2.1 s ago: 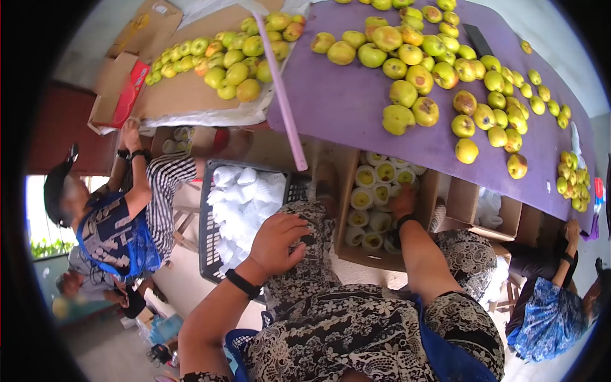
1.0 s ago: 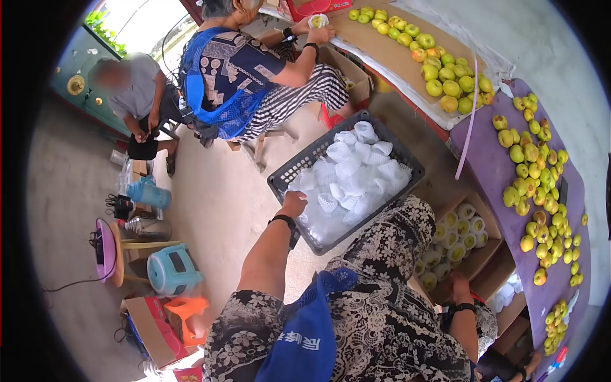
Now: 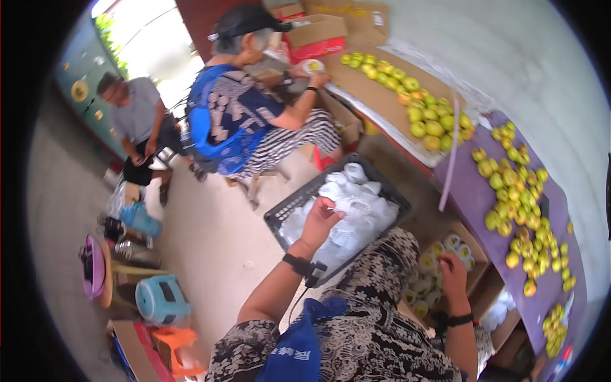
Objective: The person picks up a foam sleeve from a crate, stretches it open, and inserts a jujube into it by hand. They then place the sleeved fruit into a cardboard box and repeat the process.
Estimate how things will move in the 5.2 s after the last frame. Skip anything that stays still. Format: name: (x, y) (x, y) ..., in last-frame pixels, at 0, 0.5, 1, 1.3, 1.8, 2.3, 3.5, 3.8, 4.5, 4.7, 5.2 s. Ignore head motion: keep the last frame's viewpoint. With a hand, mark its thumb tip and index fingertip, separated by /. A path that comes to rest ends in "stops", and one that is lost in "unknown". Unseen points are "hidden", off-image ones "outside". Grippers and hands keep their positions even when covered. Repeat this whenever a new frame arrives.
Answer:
white foam net sleeve: (349, 206) (436, 278) (443, 279) (447, 285) (440, 288) (443, 277) (435, 281) (439, 289) (456, 270) (453, 274) (456, 295)
left hand: (342, 215)/(333, 207) (429, 282)/(438, 257) (428, 278)/(439, 258) (433, 285)/(450, 268) (435, 270)/(440, 266) (440, 260)/(440, 257) (437, 268)/(447, 260) (440, 274)/(450, 263) (444, 281)/(452, 244) (446, 289)/(456, 247) (448, 314)/(472, 267)
right hand: (442, 264)/(440, 258) (448, 286)/(452, 275) (449, 297)/(457, 285) (454, 299)/(461, 288) (456, 304)/(459, 292) (446, 296)/(453, 288) (435, 296)/(440, 284) (460, 287)/(460, 278) (454, 288)/(464, 270) (460, 286)/(463, 273) (465, 297)/(465, 292)

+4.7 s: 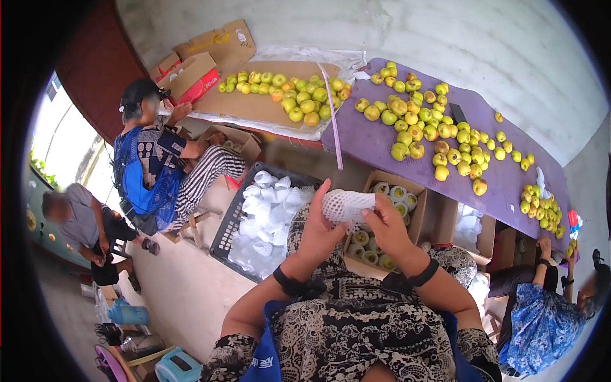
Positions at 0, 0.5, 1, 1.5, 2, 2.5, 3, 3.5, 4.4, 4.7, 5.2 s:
white foam net sleeve: (347, 206) (358, 221) (374, 231) (384, 229) (391, 228) (380, 225) (380, 227) (338, 207) (347, 203) (344, 203) (371, 204)
yellow jujube with brown patches: (431, 133) (431, 133) (431, 133) (431, 133) (431, 133) (431, 133) (431, 133) (431, 133) (450, 130) (451, 136) (423, 196)
left hand: (347, 222)/(331, 181) (363, 242)/(358, 191) (376, 252)/(381, 235) (372, 256)/(378, 252) (371, 240)/(377, 232) (361, 244)/(371, 217) (360, 229)/(371, 219) (323, 215)/(329, 204) (332, 210)/(339, 201) (331, 209)/(335, 200) (369, 200)/(365, 199)
right hand: (364, 214)/(361, 201) (367, 218)/(367, 214) (366, 232)/(354, 224) (378, 224)/(371, 245) (398, 203)/(386, 205) (398, 208)/(396, 204) (396, 209)/(392, 208) (429, 173)/(424, 171) (450, 136)/(454, 124) (446, 148)/(456, 128) (441, 195)/(428, 180)

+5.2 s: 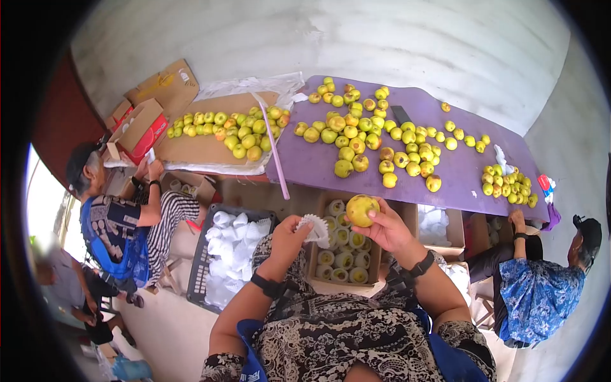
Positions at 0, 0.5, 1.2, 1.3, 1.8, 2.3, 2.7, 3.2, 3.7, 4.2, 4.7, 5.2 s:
white foam net sleeve: (313, 229) (318, 239) (322, 249) (322, 250) (328, 246) (341, 242) (333, 224) (334, 224) (325, 222) (319, 229) (320, 229) (326, 244)
yellow jujube with brown patches: (362, 211) (337, 239) (331, 244) (332, 245) (331, 255) (342, 254) (345, 239) (349, 238) (345, 238) (334, 250) (325, 256) (321, 263)
left hand: (310, 226)/(307, 225) (313, 233)/(303, 230) (320, 233)/(317, 236) (320, 235)/(318, 238) (329, 238)/(327, 234) (338, 246)/(338, 231) (329, 244)/(323, 233) (337, 252)/(335, 246) (327, 243)/(339, 218) (314, 248)/(336, 222) (325, 256)/(339, 226) (333, 267)/(313, 228)
right hand: (376, 208)/(362, 195) (355, 237)/(347, 206) (336, 245)/(338, 227) (336, 245)/(337, 228) (330, 265)/(332, 231) (334, 259)/(336, 229) (337, 246)/(348, 219) (342, 249)/(354, 216) (341, 246)/(353, 218) (339, 252)/(346, 226) (344, 250)/(351, 237) (354, 238)/(343, 237)

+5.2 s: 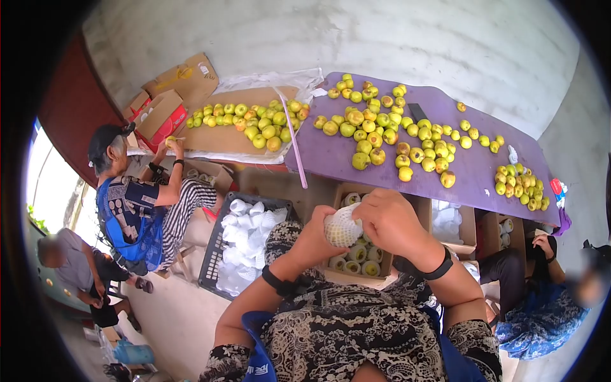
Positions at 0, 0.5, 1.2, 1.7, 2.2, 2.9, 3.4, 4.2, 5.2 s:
white foam net sleeve: (344, 225) (339, 228) (345, 232) (360, 207) (370, 235) (354, 243) hidden hidden hidden
yellow jujube with brown patches: (342, 229) (332, 233) (349, 232) (364, 206) (370, 236) (354, 243) hidden hidden hidden
left hand: (348, 250)/(331, 211) (341, 254)/(335, 210) (351, 257)/(333, 206) (363, 232)/(346, 186) (307, 237)/(310, 220) (304, 223)/(309, 218) (296, 228)/(299, 220) (255, 287)/(257, 283) (286, 250)/(278, 228)
right hand: (371, 219)/(361, 217) (363, 233)/(354, 214) (350, 252)/(348, 212) (364, 229)/(360, 184) (367, 233)/(366, 228) (350, 249)/(357, 237) (361, 255)/(364, 251) (358, 254)/(357, 253) (305, 240)/(301, 227)

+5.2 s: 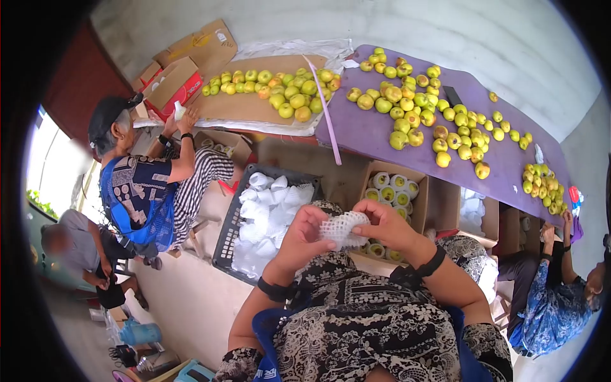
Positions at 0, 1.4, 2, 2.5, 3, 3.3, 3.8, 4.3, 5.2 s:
white foam net sleeve: (344, 230) (364, 208) (377, 223) (373, 254) (395, 226) (405, 227) (391, 198) (381, 202) (342, 205)
left hand: (334, 244)/(324, 219) (346, 208)/(334, 180) (372, 238)/(375, 222) (379, 253)/(383, 249) (393, 254)/(394, 253) (395, 252)/(402, 244) (366, 207)/(369, 207) (380, 217)/(377, 205) (329, 203)/(330, 199)
right hand: (354, 233)/(348, 217) (376, 218)/(378, 202) (384, 210)/(375, 196) (373, 256)/(362, 238) (392, 226)/(383, 234) (404, 208)/(391, 222) (416, 199)/(425, 183) (389, 221)/(394, 217) (400, 141)/(400, 130)

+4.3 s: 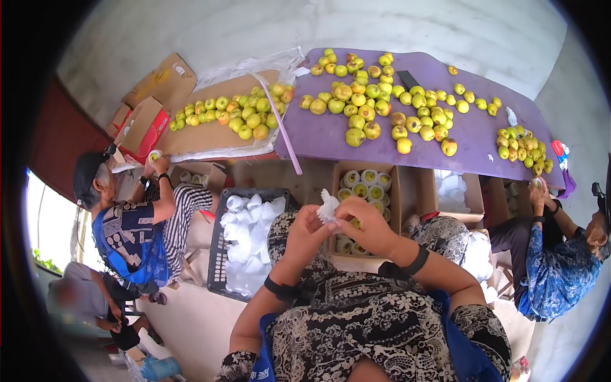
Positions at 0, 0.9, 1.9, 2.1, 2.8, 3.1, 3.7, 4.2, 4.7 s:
white foam net sleeve: (328, 208) (304, 214) (337, 222) (334, 229) (333, 193) (338, 192) (335, 197) (320, 204) (315, 209)
large green jujube: (355, 137) (353, 133) (337, 205) (335, 218) (348, 208) (349, 210) (347, 211) (334, 216) (327, 217)
left hand: (331, 222)/(327, 211) (292, 215)/(293, 211) (328, 213)/(324, 213) (324, 217)/(322, 217) (350, 228)/(343, 221) (342, 225)/(329, 214) (336, 227)/(336, 222) (324, 226)/(328, 195) (308, 213)/(333, 198)
right hand: (339, 225)/(343, 220) (355, 139)/(352, 128) (352, 213)/(342, 189) (347, 226)/(340, 202) (352, 222)/(349, 193) (356, 212)/(353, 195) (357, 221)/(354, 195) (344, 226)/(345, 197) (340, 224)/(341, 200)

